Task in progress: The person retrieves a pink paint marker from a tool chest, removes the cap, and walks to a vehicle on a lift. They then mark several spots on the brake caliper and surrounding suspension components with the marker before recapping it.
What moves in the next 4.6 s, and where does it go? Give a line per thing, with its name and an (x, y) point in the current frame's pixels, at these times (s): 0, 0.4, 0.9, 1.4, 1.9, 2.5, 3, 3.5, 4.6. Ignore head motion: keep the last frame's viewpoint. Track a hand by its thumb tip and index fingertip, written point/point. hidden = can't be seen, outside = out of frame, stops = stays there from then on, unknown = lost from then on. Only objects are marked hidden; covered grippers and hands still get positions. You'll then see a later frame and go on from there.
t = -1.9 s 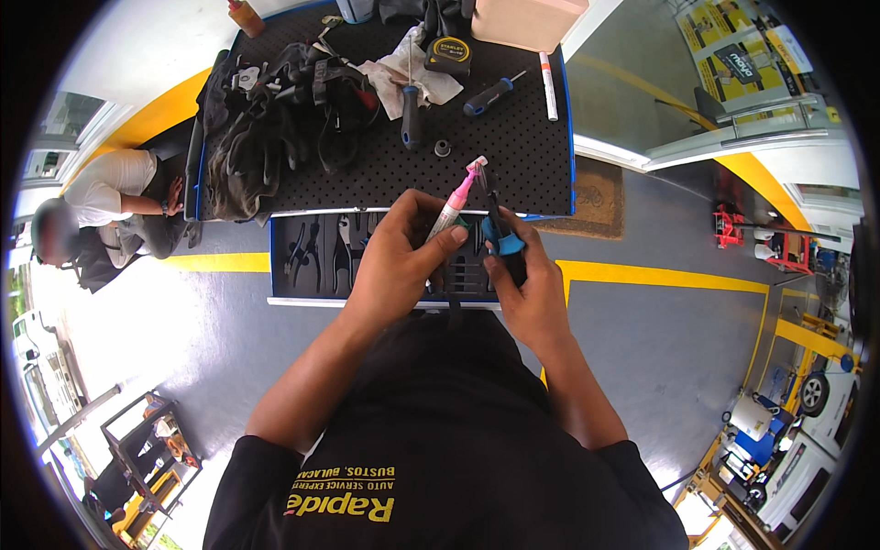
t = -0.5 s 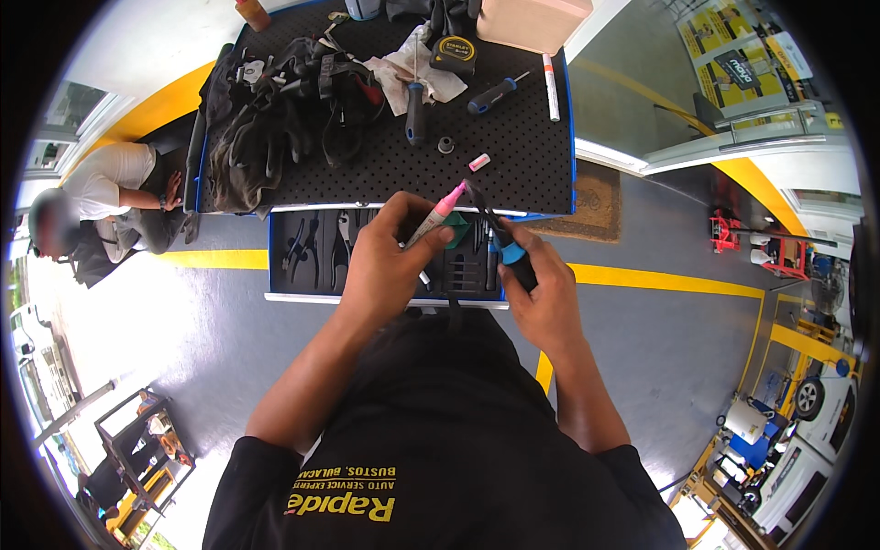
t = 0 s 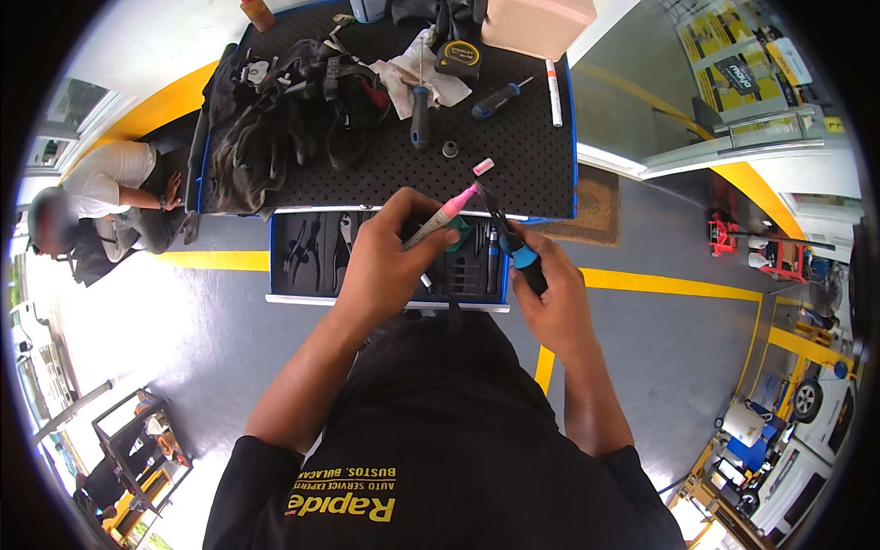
blue-handled cutting pliers: (516, 245) (514, 245) (506, 243) (502, 244) (499, 244) (501, 244) (501, 242) (502, 246) (500, 255)
left hand: (453, 234)/(437, 218) (460, 234)/(438, 217) (455, 227)/(433, 217) (454, 230)/(431, 219) (462, 231)/(436, 223) (459, 229)/(443, 227) (448, 223)/(449, 227) (439, 221)/(452, 227) (423, 225)/(444, 234)
right hand: (514, 273)/(515, 222) (504, 272)/(513, 221) (495, 273)/(503, 218) (491, 272)/(501, 218) (488, 271)/(500, 217) (485, 269)/(496, 217) (488, 268)/(500, 210) (492, 271)/(498, 216) (492, 280)/(493, 228)

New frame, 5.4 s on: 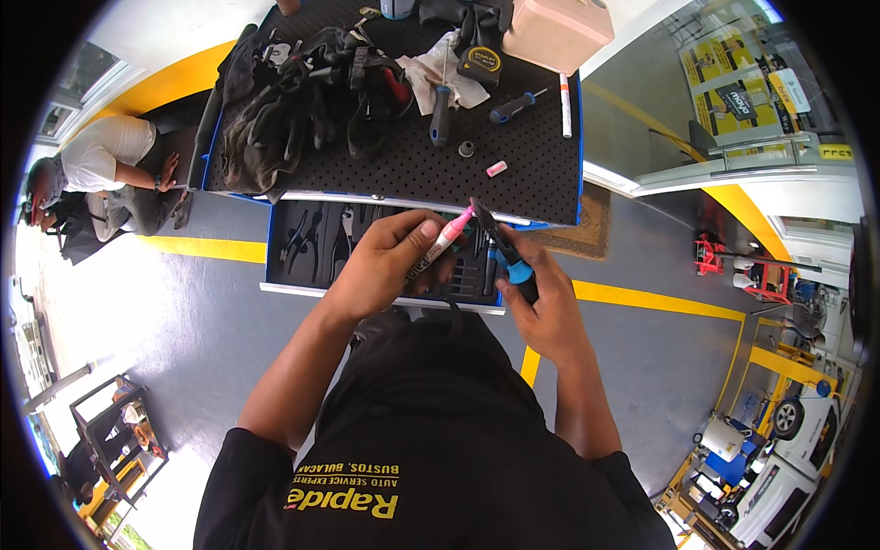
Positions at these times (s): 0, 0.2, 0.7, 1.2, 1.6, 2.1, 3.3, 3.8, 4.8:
pink paint marker: (439, 246) (437, 247) (441, 231) (441, 236) (439, 237) (435, 241) (398, 247) (370, 259) (373, 259)
blue-handled cutting pliers: (509, 256) (506, 260) (515, 257) (517, 260) (517, 261) (514, 262) (524, 215) (531, 172) (493, 124)
left hand: (437, 218)/(457, 242) (434, 223)/(454, 246) (435, 228)/(440, 235) (438, 236)/(439, 233) (442, 240)/(441, 234) (440, 246)/(435, 235) (417, 266)/(403, 233) (390, 273)/(376, 250) (390, 270)/(382, 250)
right hand: (502, 283)/(505, 228) (496, 286)/(499, 232) (514, 285)/(514, 226) (521, 288)/(516, 232) (524, 292)/(515, 233) (520, 293)/(510, 237) (519, 244)/(524, 195) (539, 196)/(539, 154) (489, 148)/(511, 121)

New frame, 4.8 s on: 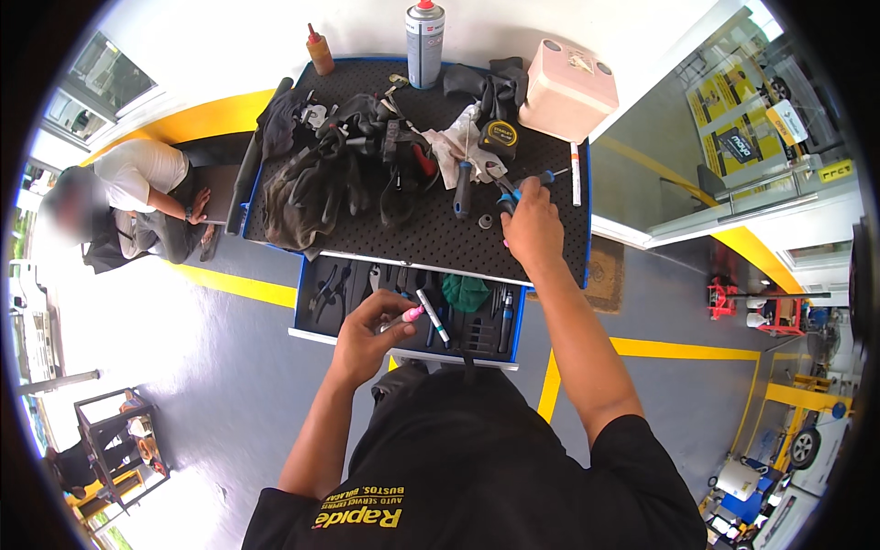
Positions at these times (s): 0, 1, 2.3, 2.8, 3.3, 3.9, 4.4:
pink paint marker: (401, 319) (399, 323) (401, 340) (382, 347) (360, 354) (329, 368) (308, 378)
pink marker cap: (511, 241) (511, 241) (522, 304) (455, 325) (427, 346) (375, 367) (342, 379)
left hand: (416, 330)/(410, 312) (416, 334)/(407, 317) (413, 356)/(406, 335) (391, 359)/(384, 339) (371, 369)/(362, 345) (339, 383)/(335, 352) (320, 390)/(311, 363)
right hand: (506, 217)/(526, 192) (508, 212)/(524, 188) (516, 316)/(519, 300) (454, 333)/(438, 309) (425, 361)/(414, 338) (376, 387)/(370, 367) (355, 389)/(332, 379)

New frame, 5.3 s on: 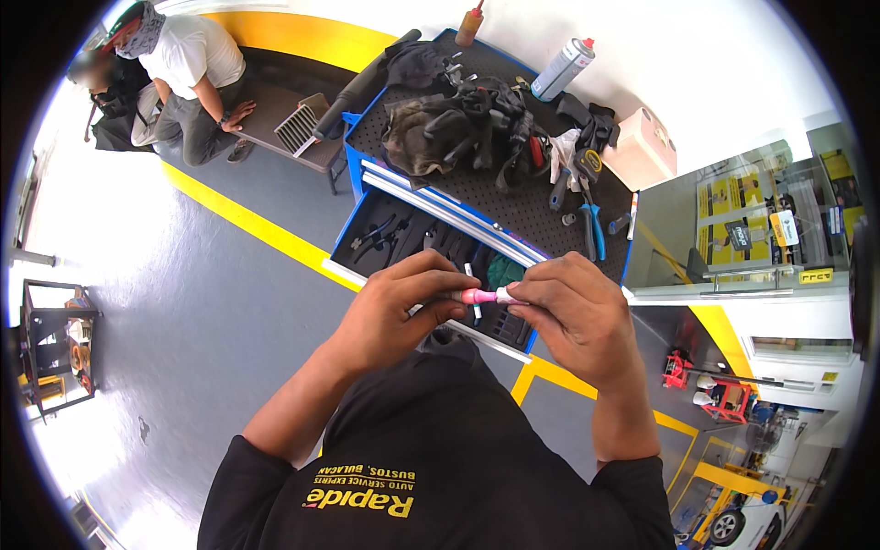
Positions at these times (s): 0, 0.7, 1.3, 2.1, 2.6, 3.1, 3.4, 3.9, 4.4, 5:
pink paint marker: (451, 296) (456, 295) (454, 297) (453, 295) (448, 293) (449, 292) (447, 294) (445, 292) (443, 291) (472, 324)
pink marker cap: (509, 294) (512, 295) (509, 298) (516, 299) (507, 297) (508, 297) (507, 299) (502, 296) (504, 291) (566, 289)
left hand: (463, 312)/(473, 284) (462, 313)/(473, 286) (460, 313)/(475, 286) (460, 309)/(473, 281) (455, 306)/(468, 280) (454, 305)/(463, 280) (454, 308)/(463, 282) (458, 314)/(460, 281) (459, 308)/(463, 277) (487, 334)/(485, 310)
right hand: (519, 311)/(518, 291) (521, 312)/(524, 293) (519, 312)/(522, 295) (522, 313)/(527, 294) (517, 313)/(521, 292) (518, 312)/(520, 293) (515, 314)/(518, 293) (512, 311)/(512, 292) (516, 303)/(515, 285) (566, 300)/(572, 280)

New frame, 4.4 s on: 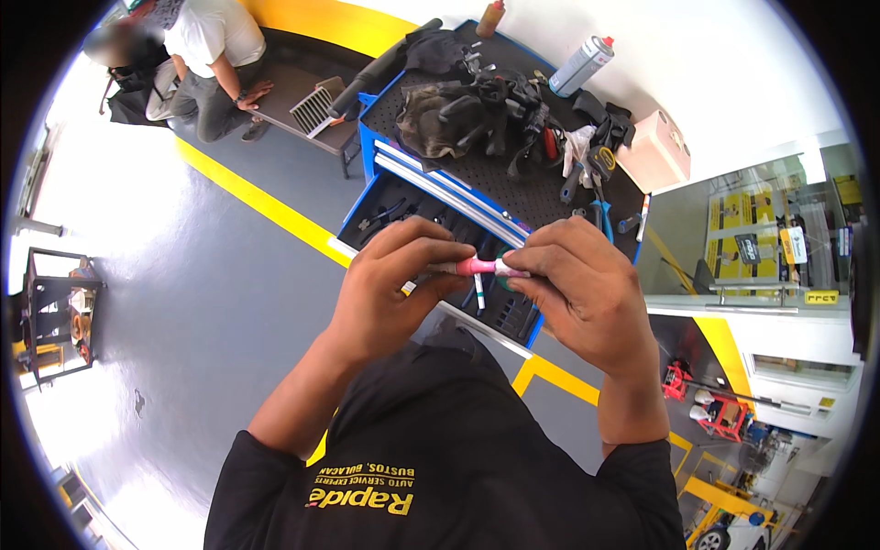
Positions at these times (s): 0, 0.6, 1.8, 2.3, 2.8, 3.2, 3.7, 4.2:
pink paint marker: (447, 267) (474, 303) outside outside outside outside hidden hidden
pink marker cap: (509, 268) (572, 274) outside outside outside hidden hidden hidden
left hand: (462, 286)/(467, 253) (489, 316)/(489, 289) outside outside outside unknown
right hand: (521, 283)/(520, 262) (572, 287)/(579, 265) outside outside outside unknown

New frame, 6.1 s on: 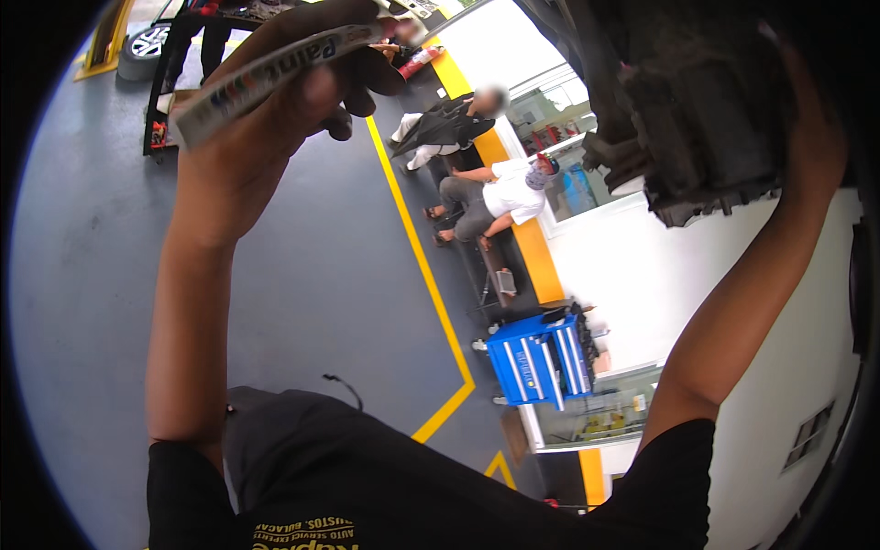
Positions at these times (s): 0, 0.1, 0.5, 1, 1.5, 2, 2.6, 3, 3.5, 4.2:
pink paint marker: (286, 71) (323, 29) (511, 28) (549, 52) (540, 56) (553, 93) (539, 70) (544, 78) (555, 102) (533, 31)
pink marker cap: hidden hidden (785, 69) (793, 79) (800, 85) (801, 84) (802, 86) hidden (801, 85) (803, 91)
left hand: (316, 67)/(358, 10) (351, 33)/(393, 14) (567, 50)/(563, 40) (599, 74)/(599, 65) (595, 77)/(596, 64) (597, 108)/(602, 83) (585, 90)/(599, 69) (594, 97)/(600, 77) (587, 110)/(605, 89) (581, 43)/(591, 21)

